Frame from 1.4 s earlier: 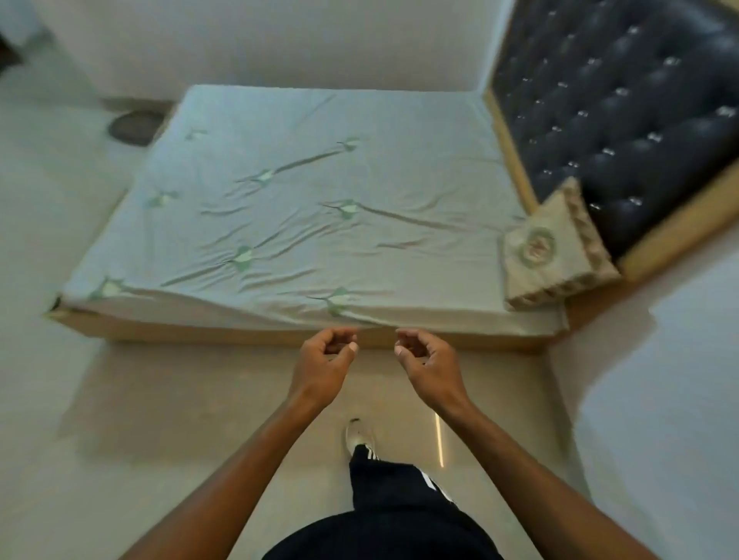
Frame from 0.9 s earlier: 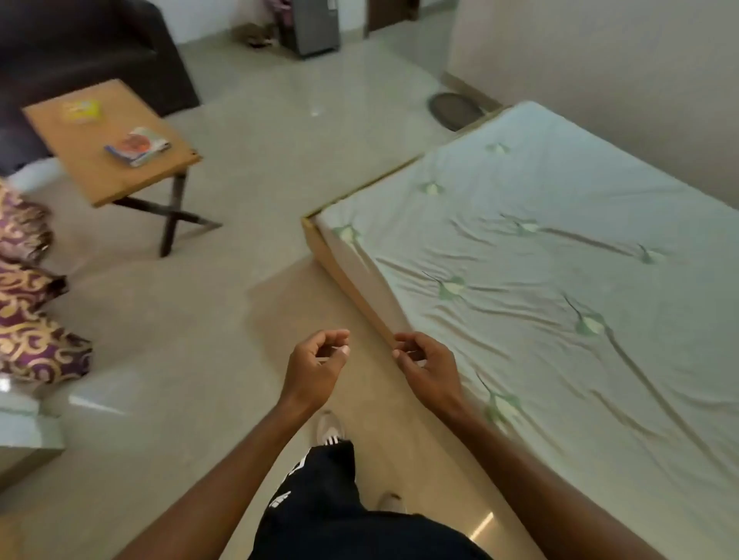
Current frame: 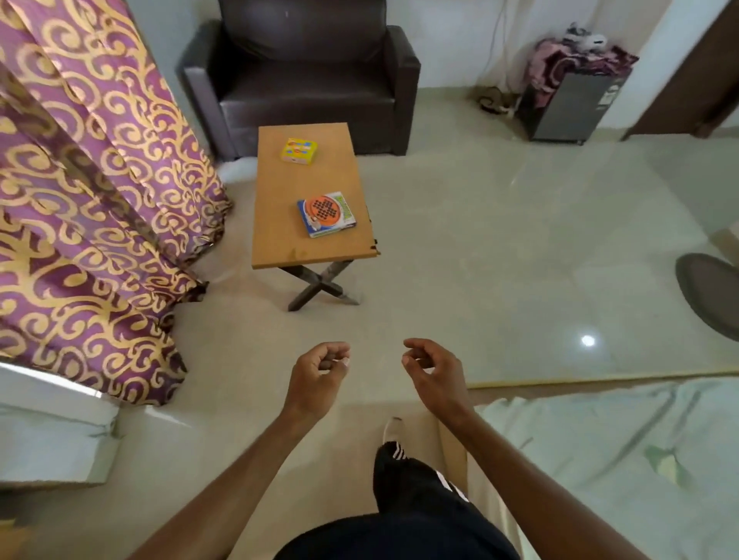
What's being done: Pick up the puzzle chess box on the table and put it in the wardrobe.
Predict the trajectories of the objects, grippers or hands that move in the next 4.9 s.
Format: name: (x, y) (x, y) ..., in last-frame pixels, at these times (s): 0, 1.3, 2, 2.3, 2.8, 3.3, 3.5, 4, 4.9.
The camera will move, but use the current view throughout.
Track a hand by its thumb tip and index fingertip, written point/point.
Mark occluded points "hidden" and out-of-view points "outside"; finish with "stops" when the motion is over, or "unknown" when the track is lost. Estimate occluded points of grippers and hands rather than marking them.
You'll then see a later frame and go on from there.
Brainvita puzzle box: (327, 214) (326, 204) (309, 174) (293, 201) (222, 383) outside outside hidden hidden
left hand: (346, 360)/(351, 348) (314, 203)/(311, 197) (293, 191)/(281, 172) (293, 220)/(257, 210) (247, 425)/(171, 461) outside outside unknown
right hand: (407, 356)/(403, 344) (328, 215)/(327, 206) (330, 178)/(326, 165) (317, 200)/(303, 186) (243, 355)/(206, 347) outside outside unknown

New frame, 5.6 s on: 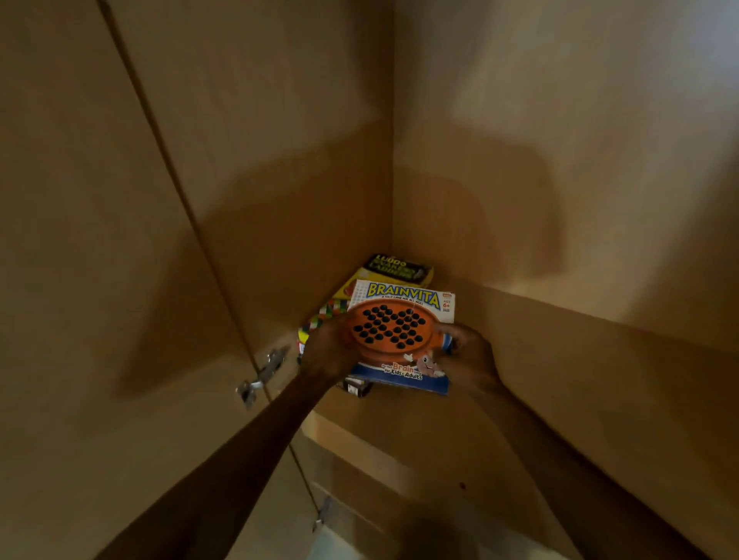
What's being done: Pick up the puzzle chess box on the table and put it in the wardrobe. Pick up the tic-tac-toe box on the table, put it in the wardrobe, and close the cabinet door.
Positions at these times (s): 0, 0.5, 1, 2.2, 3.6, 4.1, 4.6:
Brainvita puzzle box: (398, 333) (381, 296) (377, 290) hidden hidden hidden hidden
left hand: (359, 330)/(366, 319) (363, 335)/(355, 311) (338, 340)/(334, 330) unknown
right hand: (434, 357)/(432, 328) (408, 326)/(404, 321) (401, 344)/(394, 333) unknown

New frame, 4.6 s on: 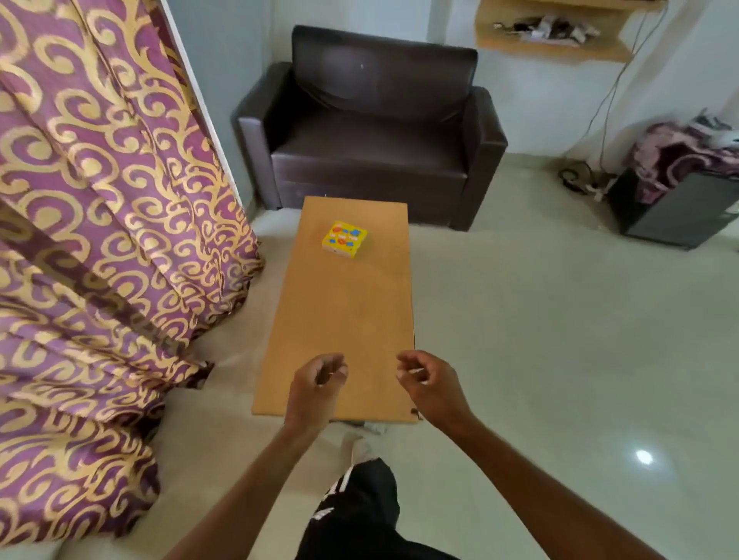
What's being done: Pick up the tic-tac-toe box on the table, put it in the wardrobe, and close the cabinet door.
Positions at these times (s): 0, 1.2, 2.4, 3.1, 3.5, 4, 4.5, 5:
yellow tic-tac-toe box: (344, 238) (347, 232) outside outside hidden hidden hidden hidden
left hand: (344, 371)/(345, 360) (340, 235)/(330, 230) outside unknown
right hand: (400, 372)/(396, 360) (356, 244)/(353, 234) (403, 510)/(370, 545) outside unknown

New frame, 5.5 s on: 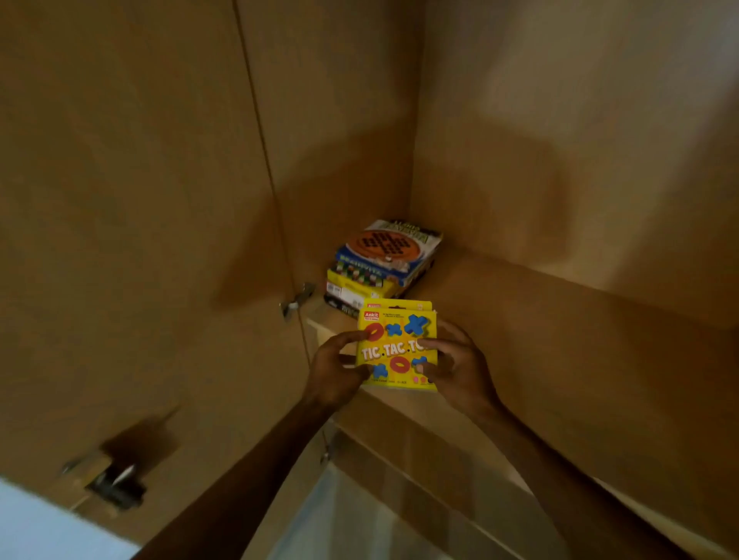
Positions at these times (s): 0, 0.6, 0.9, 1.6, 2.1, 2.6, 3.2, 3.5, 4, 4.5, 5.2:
yellow tic-tac-toe box: (397, 345) (392, 245) (381, 235) (376, 239) stops
left hand: (371, 371)/(367, 336) (376, 260)/(373, 243) (347, 254)/(356, 235) (359, 307)/(357, 294) (333, 457)/(334, 432) outside unknown
right hand: (418, 370)/(418, 345) (404, 263)/(403, 255) (392, 257)/(385, 243) (405, 297)/(401, 285) (406, 443)/(403, 429) outside unknown

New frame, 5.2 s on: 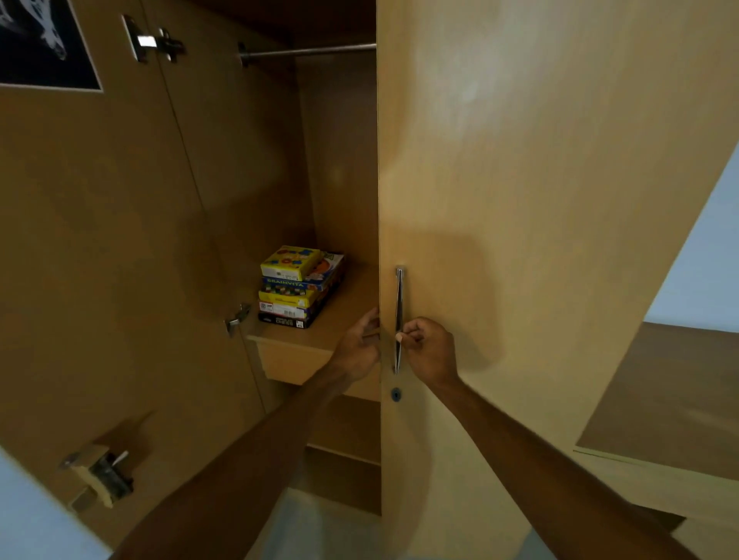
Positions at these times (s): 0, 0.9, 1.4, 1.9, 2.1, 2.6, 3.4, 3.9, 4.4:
wooden wardrobe door with keyhole: (520, 260) (522, 245) (508, 250) stops
wooden wardrobe door with latch and poster: (104, 277) (104, 277) (104, 277) (104, 277) (135, 298) (228, 297) (283, 238) (283, 232) (284, 264)
left hand: (383, 357)/(380, 313) (397, 321)/(394, 281) (257, 398)/(257, 376) outside outside (143, 407)/(144, 389) (351, 308)/(351, 307) (366, 290)/(366, 289) (313, 368)/(294, 346)
right hand: (398, 336)/(402, 337) (401, 315)/(402, 311) (313, 368)/(313, 364) (78, 406)/(83, 396) (64, 420)/(70, 406) (176, 433)/(196, 412) (368, 316)/(403, 287) (380, 299)/(425, 260) (352, 378)/(381, 308)

